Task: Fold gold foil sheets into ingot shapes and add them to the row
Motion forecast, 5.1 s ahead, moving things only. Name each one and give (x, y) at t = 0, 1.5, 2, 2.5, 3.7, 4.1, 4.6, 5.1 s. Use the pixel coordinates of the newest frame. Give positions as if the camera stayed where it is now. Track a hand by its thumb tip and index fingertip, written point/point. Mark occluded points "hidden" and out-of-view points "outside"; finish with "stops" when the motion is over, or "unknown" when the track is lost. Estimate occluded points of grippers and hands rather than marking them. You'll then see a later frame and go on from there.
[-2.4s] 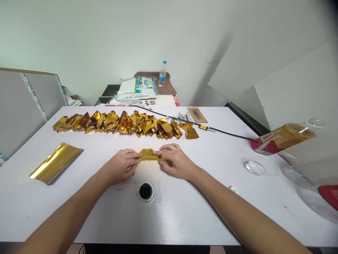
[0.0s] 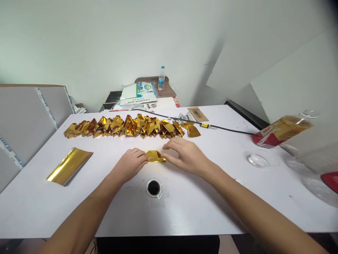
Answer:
left hand: (147, 162)/(148, 163) (151, 165)/(156, 166) (148, 168)/(155, 170) (149, 170)/(155, 169) (151, 172)/(157, 167) (150, 168)/(151, 171) (141, 156)/(141, 158) (147, 161)/(150, 158)
right hand: (162, 158)/(161, 152) (157, 163)/(155, 164) (158, 163)/(157, 164) (158, 164)/(158, 164) (161, 167)/(156, 163) (164, 158)/(160, 151) (158, 167)/(157, 166) (156, 167)/(156, 167)

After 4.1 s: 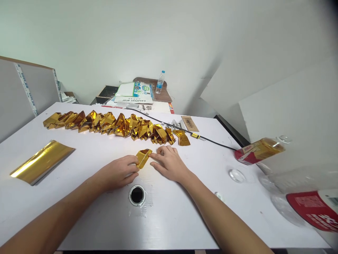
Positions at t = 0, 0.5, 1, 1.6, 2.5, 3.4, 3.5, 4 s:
left hand: (136, 172)/(137, 176) (128, 158)/(128, 160) (134, 165)/(138, 162) (139, 169)/(142, 167) (140, 170)/(139, 172) (139, 168)/(141, 163) (139, 168)/(142, 160) (135, 166)/(139, 166)
right hand: (152, 163)/(149, 155) (145, 172)/(144, 171) (143, 172)/(143, 172) (144, 168)/(146, 172) (148, 172)/(143, 174) (148, 176)/(142, 176) (148, 176)/(142, 175) (148, 171)/(150, 172)

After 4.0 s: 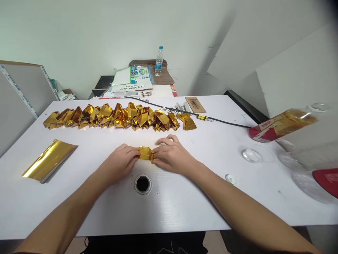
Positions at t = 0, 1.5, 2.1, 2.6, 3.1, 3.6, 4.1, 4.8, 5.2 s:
left hand: (137, 157)/(141, 156) (135, 155)/(133, 160) (134, 157)/(134, 161) (134, 155)/(141, 157) (135, 154)/(140, 153) (135, 155)/(133, 160) (134, 153)/(131, 159) (136, 152)/(137, 155) (147, 172)/(149, 158)
right hand: (151, 160)/(153, 160) (153, 156)/(154, 158) (151, 157)/(152, 154) (152, 154)/(147, 150) (151, 152)/(150, 154) (151, 153)/(153, 155) (150, 150)/(154, 154) (147, 149)/(158, 156) (151, 160)/(144, 156)

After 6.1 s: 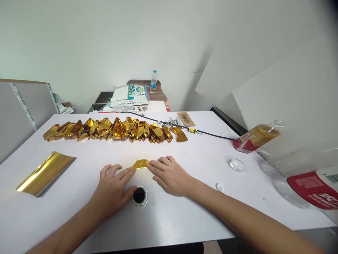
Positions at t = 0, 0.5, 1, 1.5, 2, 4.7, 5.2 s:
folded gold foil ingot: (141, 164) (142, 164) (140, 166) (138, 163) (141, 154) hidden hidden
gold foil sheet with pale back: (46, 173) (46, 173) (46, 173) (46, 173) (46, 173) (112, 153) (139, 156)
left hand: (134, 186)/(136, 172) (144, 193)/(141, 172) (139, 176)/(139, 172) (134, 167)/(136, 155) (135, 150)/(138, 152) (110, 146)/(112, 148) (132, 156)/(130, 159)
right hand: (153, 178)/(147, 168) (154, 178)/(149, 172) (145, 171)/(145, 168) (143, 166)/(144, 164) (142, 158)/(151, 165) (147, 153)/(143, 161) (148, 154)/(145, 155)

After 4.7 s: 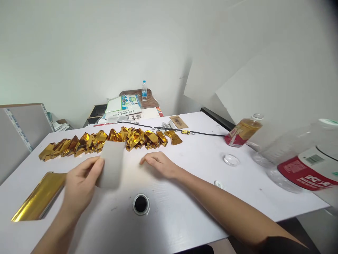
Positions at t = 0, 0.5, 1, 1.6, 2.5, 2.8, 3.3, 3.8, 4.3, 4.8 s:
gold foil sheet with pale back: (111, 164) (137, 164) (139, 160) (138, 162) (139, 165) (139, 165) (140, 163) (139, 164) (139, 164) (140, 167)
left hand: (106, 158)/(109, 159) (130, 164)/(129, 167) (125, 169)/(125, 157) (131, 166)/(130, 163) (128, 163)/(128, 163) (129, 164)/(128, 164) (128, 163)/(127, 163) (127, 163)/(127, 164) (128, 162)/(127, 165) (129, 166)/(132, 163)
right hand: (143, 159)/(142, 168) (145, 160)/(143, 162) (150, 159)/(145, 158) (145, 161)/(149, 165) (147, 160)/(149, 160) (147, 159)/(150, 161) (148, 157)/(150, 160) (148, 157)/(150, 160) (147, 159)/(148, 160) (148, 161)/(147, 157)

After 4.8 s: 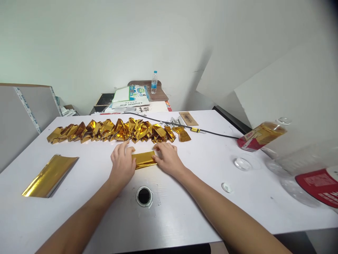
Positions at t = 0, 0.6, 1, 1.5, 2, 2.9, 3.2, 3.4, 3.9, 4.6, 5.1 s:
left hand: (134, 158)/(137, 155) (131, 169)/(144, 171) (130, 173)/(136, 175) (137, 172)/(139, 167) (135, 160)/(137, 161) (143, 169)/(145, 158) (142, 168)/(145, 158) (142, 168)/(145, 159) (141, 168)/(146, 158) (132, 161)/(130, 164) (134, 163)/(137, 165)
right hand: (153, 155)/(152, 150) (151, 170)/(145, 172) (153, 167)/(157, 172) (150, 173)/(152, 166) (150, 161)/(146, 159) (150, 166)/(142, 160) (149, 166)/(143, 161) (150, 166)/(143, 161) (149, 166)/(143, 160) (153, 164)/(154, 163) (151, 165)/(147, 165)

